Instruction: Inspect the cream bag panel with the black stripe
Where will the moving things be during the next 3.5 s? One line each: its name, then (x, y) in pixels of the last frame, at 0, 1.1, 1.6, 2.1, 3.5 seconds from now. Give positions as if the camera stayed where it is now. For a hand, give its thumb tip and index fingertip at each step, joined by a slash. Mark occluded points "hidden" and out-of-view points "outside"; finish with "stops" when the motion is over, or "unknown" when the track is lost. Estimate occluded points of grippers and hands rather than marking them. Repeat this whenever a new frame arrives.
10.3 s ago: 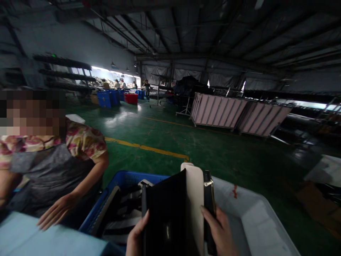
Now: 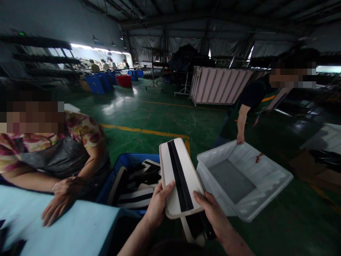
cream and black striped bag panel assembly: (180, 179) (172, 180) (173, 189) (174, 187) (130, 174)
left hand: (173, 181)/(174, 179) (169, 192)/(170, 184) (153, 181)/(156, 176) (163, 190)/(165, 184) (144, 201)/(141, 177)
right hand: (194, 191)/(187, 190) (182, 202)/(185, 190) unknown

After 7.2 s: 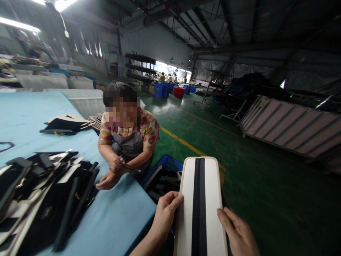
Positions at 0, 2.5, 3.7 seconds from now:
cream and black striped bag panel assembly: (200, 208) (201, 218) (204, 213)
left hand: (182, 193)/(182, 203) (186, 222)/(189, 235) (187, 186)/(187, 193)
right hand: (217, 210)/(213, 216) (218, 211)/(214, 212) (221, 223)/(219, 222)

